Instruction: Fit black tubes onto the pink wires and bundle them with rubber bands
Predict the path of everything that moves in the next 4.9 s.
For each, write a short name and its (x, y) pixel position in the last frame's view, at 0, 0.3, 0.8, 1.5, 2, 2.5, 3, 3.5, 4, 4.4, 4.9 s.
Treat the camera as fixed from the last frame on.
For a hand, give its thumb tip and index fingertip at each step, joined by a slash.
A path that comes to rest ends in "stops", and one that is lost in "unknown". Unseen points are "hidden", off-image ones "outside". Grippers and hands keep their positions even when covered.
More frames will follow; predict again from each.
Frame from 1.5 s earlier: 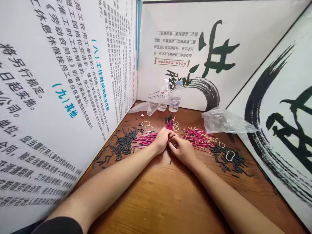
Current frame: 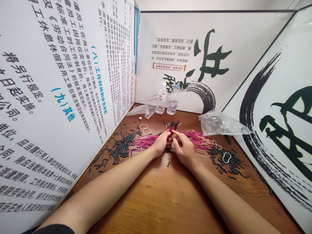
left hand: (171, 133)/(170, 138) (173, 135)/(171, 138) (174, 134)/(172, 137) (177, 137)/(179, 135) (174, 134)/(174, 137) (173, 133)/(173, 137) (176, 136)/(176, 135) (176, 140)/(179, 134) (175, 138)/(176, 136) (172, 133)/(171, 134) (170, 132)/(168, 133)
right hand: (174, 139)/(171, 131) (175, 139)/(170, 132) (176, 139)/(173, 131) (175, 136)/(175, 133) (178, 135)/(179, 135) (181, 134)/(181, 135) (176, 135)/(177, 136) (178, 135)/(175, 133) (177, 135)/(177, 136) (175, 138)/(175, 140) (175, 165)/(168, 166)

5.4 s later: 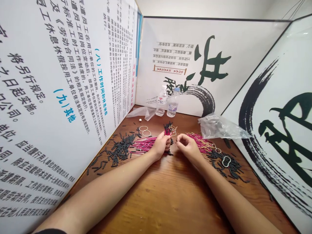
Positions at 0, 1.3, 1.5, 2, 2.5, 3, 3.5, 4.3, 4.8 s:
bundle of pink wires with black tube tips: (168, 134) (172, 136) stops
left hand: (172, 136)/(169, 137) (176, 140)/(177, 137) (176, 141)/(176, 137) (176, 140)/(177, 136) (176, 141)/(179, 137) (175, 140)/(174, 139) stops
right hand: (176, 143)/(178, 143) (183, 135)/(185, 131) (181, 135)/(184, 131) (181, 135)/(183, 132) (182, 137)/(181, 133) (183, 136)/(183, 136) (190, 133)/(191, 133) (191, 135)/(190, 134) (190, 135)/(186, 132)

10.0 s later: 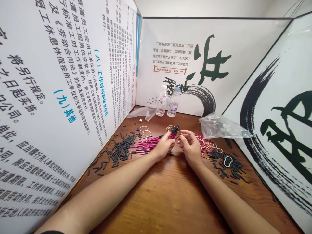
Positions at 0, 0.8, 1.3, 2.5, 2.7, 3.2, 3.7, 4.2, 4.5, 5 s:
bundle of pink wires with black tube tips: (172, 136) (171, 136) (173, 136) (175, 137) (175, 137) (176, 138) (174, 136) (175, 137) (176, 138) (166, 132)
left hand: (176, 140)/(176, 137) (175, 139)/(172, 138) (176, 140)/(177, 137) (178, 139)/(180, 137) (178, 140)/(181, 136) (178, 141)/(180, 138) (178, 140)/(179, 138) (179, 139)/(177, 141) (181, 140)/(181, 140) (171, 132)/(167, 135)
right hand: (181, 135)/(180, 132) (181, 137)/(183, 137) (181, 135)/(180, 134) (182, 134)/(181, 137) (181, 134)/(180, 138) (194, 129)/(190, 131) (183, 133)/(181, 136) (186, 133)/(187, 132) (182, 135)/(183, 135) (176, 159)/(181, 161)

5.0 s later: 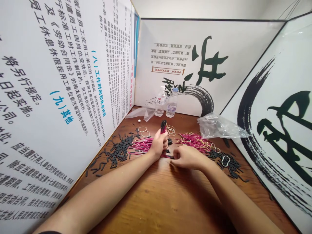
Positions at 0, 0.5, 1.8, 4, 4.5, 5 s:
right hand: (175, 159)/(179, 162) (190, 156)/(192, 158) (230, 159)/(233, 161) (222, 145)/(220, 147) (177, 130)/(179, 128) (180, 131)/(182, 130)

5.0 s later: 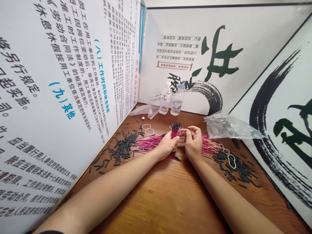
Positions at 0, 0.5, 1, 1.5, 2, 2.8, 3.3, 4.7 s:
right hand: (187, 130)/(189, 129) (187, 130)/(188, 129) (181, 132)/(186, 129) (180, 133)/(185, 130) (182, 134)/(184, 128) (181, 132)/(181, 128) (181, 132)/(180, 133) (180, 133)/(181, 134)

